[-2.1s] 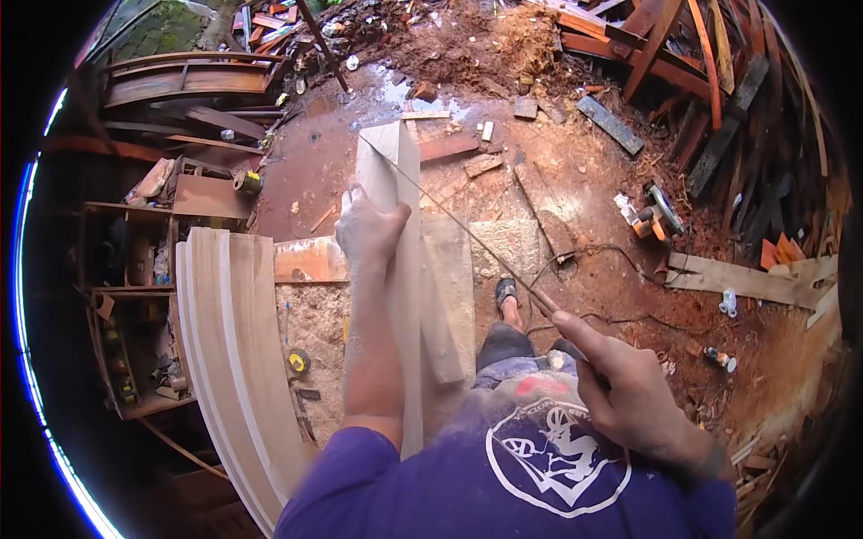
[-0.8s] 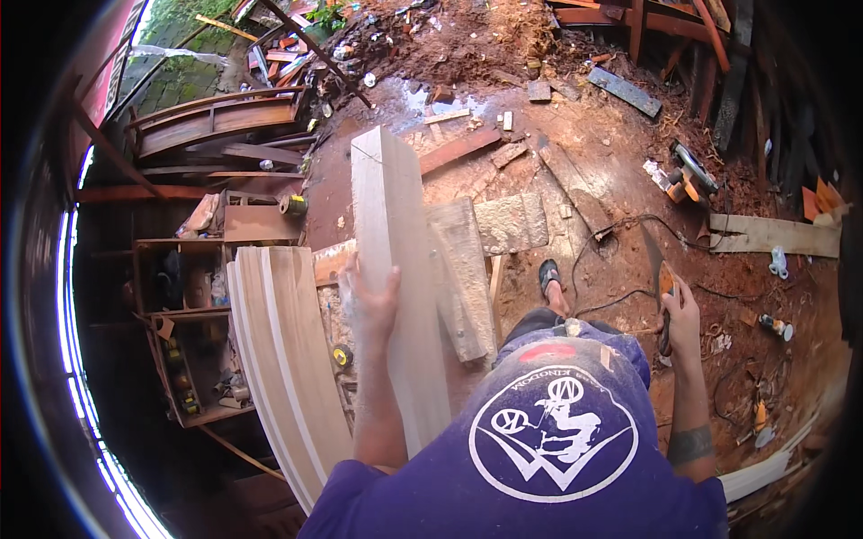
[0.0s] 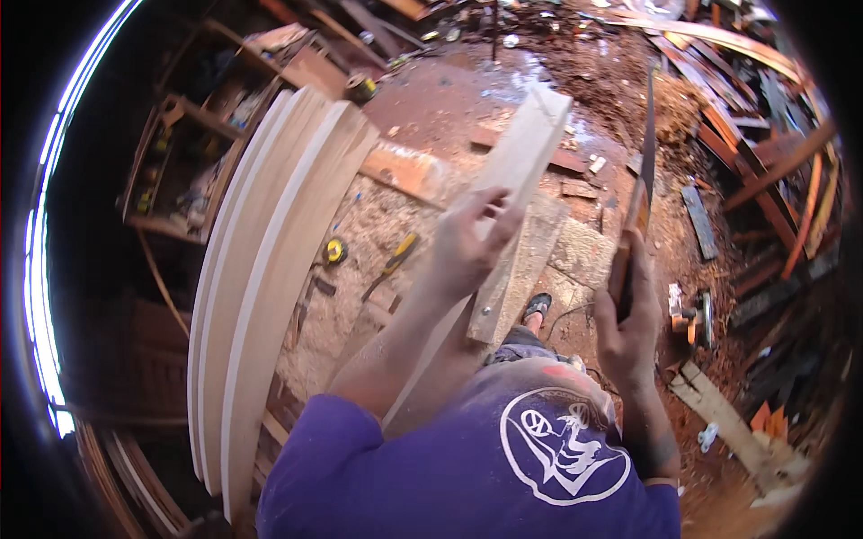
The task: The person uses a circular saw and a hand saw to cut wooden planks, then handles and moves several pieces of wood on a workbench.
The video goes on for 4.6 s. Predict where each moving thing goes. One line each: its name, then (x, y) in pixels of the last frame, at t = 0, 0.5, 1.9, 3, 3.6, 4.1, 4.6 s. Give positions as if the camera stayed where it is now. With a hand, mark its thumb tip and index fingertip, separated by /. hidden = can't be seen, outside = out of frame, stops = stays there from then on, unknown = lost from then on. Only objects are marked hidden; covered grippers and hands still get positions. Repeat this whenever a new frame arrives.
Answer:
hand saw with orange handle: (642, 189) (318, 203) hidden hidden hidden (365, 239) (365, 239)
long pale wooden plank: (472, 249) (472, 249) (472, 249) (472, 249) (472, 249) (434, 312) (355, 285)
left hand: (516, 217)/(502, 191) (308, 242)/(317, 244) (751, 309)/(805, 264) unknown
right hand: (605, 289)/(634, 232) (590, 285)/(606, 245) unknown

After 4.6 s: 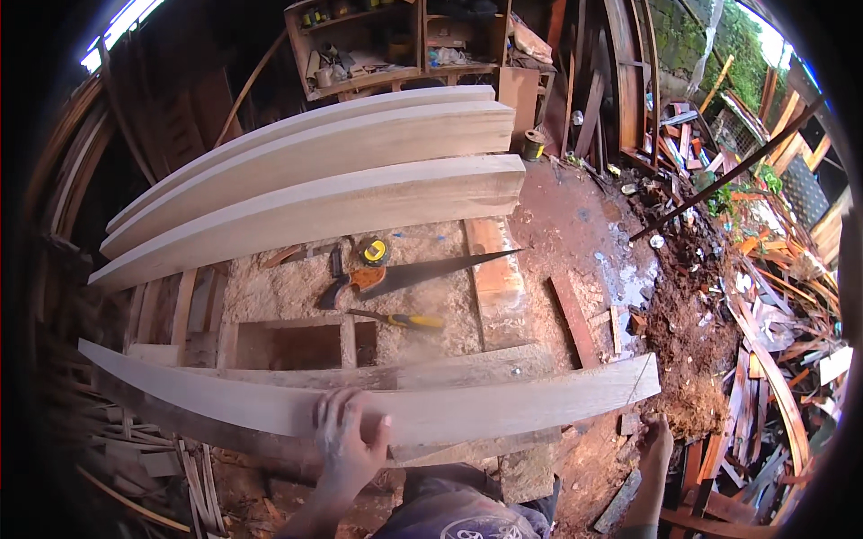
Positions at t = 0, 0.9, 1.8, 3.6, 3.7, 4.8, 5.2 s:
long pale wooden plank: (364, 411) (479, 414) (437, 420) (318, 404) (325, 400) (356, 303) (351, 295)
left hand: (388, 420)/(369, 397) (432, 378)/(418, 389) (398, 390)/(391, 390) (528, 439)/(507, 471) (538, 432)/(512, 462) (577, 336)/(574, 321) (571, 310)/(566, 314)
right hand: (667, 415)/(653, 422) (675, 432)/(670, 440) (526, 267)/(522, 261) (444, 163)/(435, 159) (450, 154)/(442, 151) (523, 261)/(524, 283) (516, 245)/(505, 249)

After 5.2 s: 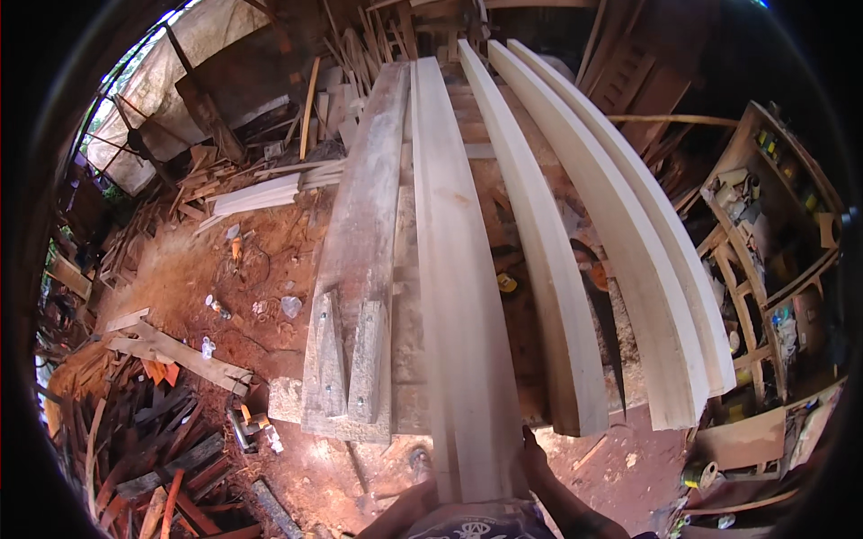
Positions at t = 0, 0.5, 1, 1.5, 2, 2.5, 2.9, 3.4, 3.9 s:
long pale wooden plank: (458, 269) (458, 258) (471, 276) (461, 246) stops
wide pale wooden plank: (542, 236) (542, 236) (542, 236) (546, 242) (559, 233) (558, 233) (549, 265) (550, 246) (440, 323)
left hand: (442, 494)/(447, 493) (454, 476)/(450, 475) (463, 466)/(461, 477) (467, 468)/(464, 473) (535, 453)/(529, 435) (558, 380)/(567, 368) (528, 431)/(540, 414) (571, 427)/(552, 419) (371, 489)/(367, 467)
right hand: (517, 440)/(520, 430) (537, 450)/(505, 461) (582, 466)/(571, 470) (562, 403)/(607, 347) (607, 391)/(636, 335) (622, 371)/(631, 311) (613, 432)/(620, 370) (640, 414)/(624, 393) (475, 490)/(470, 456)

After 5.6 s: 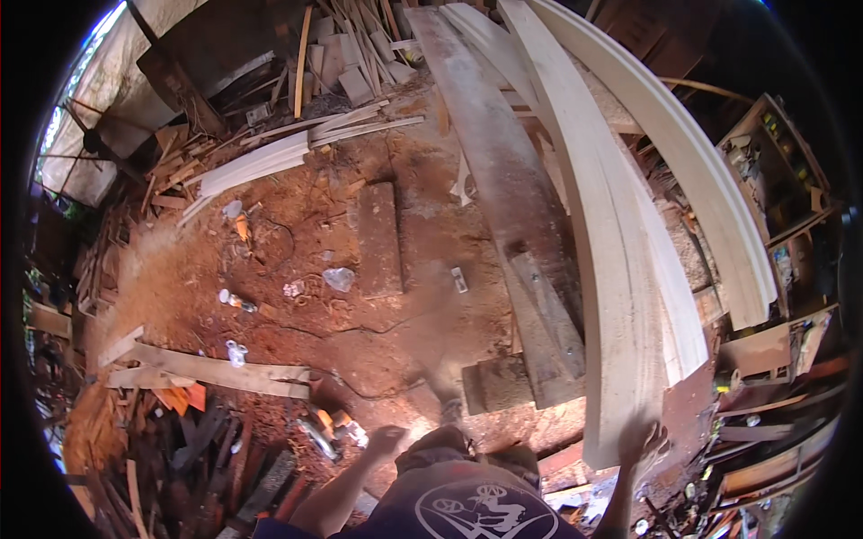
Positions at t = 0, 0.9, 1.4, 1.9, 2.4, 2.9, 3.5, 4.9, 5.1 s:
wide pale wooden plank: (604, 216) (589, 176) (590, 137) (590, 137) (590, 137) (554, 109) (559, 127) (494, 118) (497, 119)
left hand: (407, 440)/(407, 439) (330, 300)/(330, 299) (297, 246)/(299, 251) (317, 119)/(320, 122) (409, 36)/(412, 40) (488, 19)/(491, 20) (497, 10)/(500, 13) (434, 9)/(430, 10) (463, 27)/(456, 28)
right hand: (643, 422)/(654, 423) (669, 429)/(682, 435) (482, 124)/(489, 113) (445, 109)/(448, 115) (492, 55)/(496, 59) (537, 69)/(547, 70) (539, 99)/(532, 114) (439, 120)/(428, 129) (390, 151)/(383, 154)

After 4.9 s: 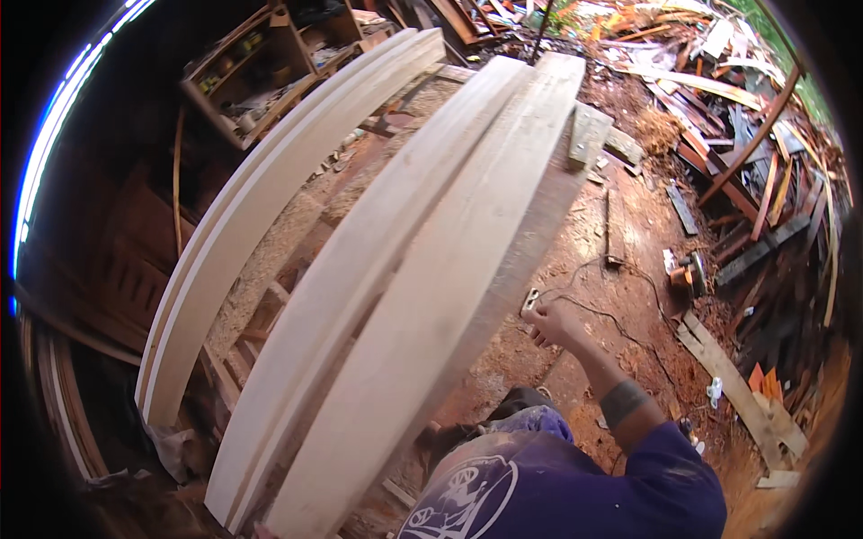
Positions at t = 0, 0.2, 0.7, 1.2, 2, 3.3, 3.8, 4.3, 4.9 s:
wide pale wooden plank: (438, 290) (447, 277) (447, 277) (503, 174) (540, 184) (494, 191) (559, 137) stops
left hand: (259, 522)/(262, 528) (288, 438)/(294, 453) (399, 258)/(393, 267) (418, 250)/(406, 272) (448, 271)/(442, 290) (368, 269)/(362, 278) (588, 177)/(583, 168) (584, 134)/(574, 108) (563, 112)/(546, 96)
right hand: (521, 315)/(529, 330) (581, 343)/(581, 356) (590, 252)/(583, 264) (522, 165)/(519, 184) (558, 192)/(546, 205) (579, 233)/(573, 255) (689, 407)/(688, 410) (731, 322)/(727, 329) (684, 289)/(687, 296)

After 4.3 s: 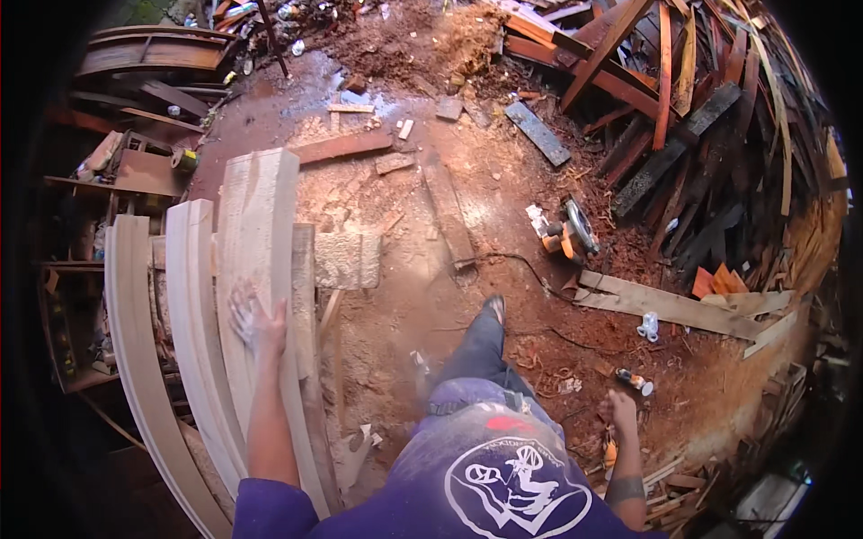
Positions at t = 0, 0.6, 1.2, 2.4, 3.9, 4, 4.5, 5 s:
orange circular saw: (570, 232) (570, 232) (565, 214) (305, 139) (318, 146) stops
left hand: (281, 305)/(244, 283) (237, 312)/(210, 303) (229, 309)/(206, 298) (247, 201)/(230, 210) (256, 210)/(219, 211) (256, 210)/(218, 212) (252, 203)/(217, 209) (249, 202)/(217, 209)
right hand: (613, 388)/(607, 395) (563, 283)/(571, 285) (569, 228)/(571, 232) (336, 102)/(331, 105) (335, 96)/(343, 109) (344, 97)/(351, 108) (336, 93)/(342, 100) (335, 94)/(341, 100)

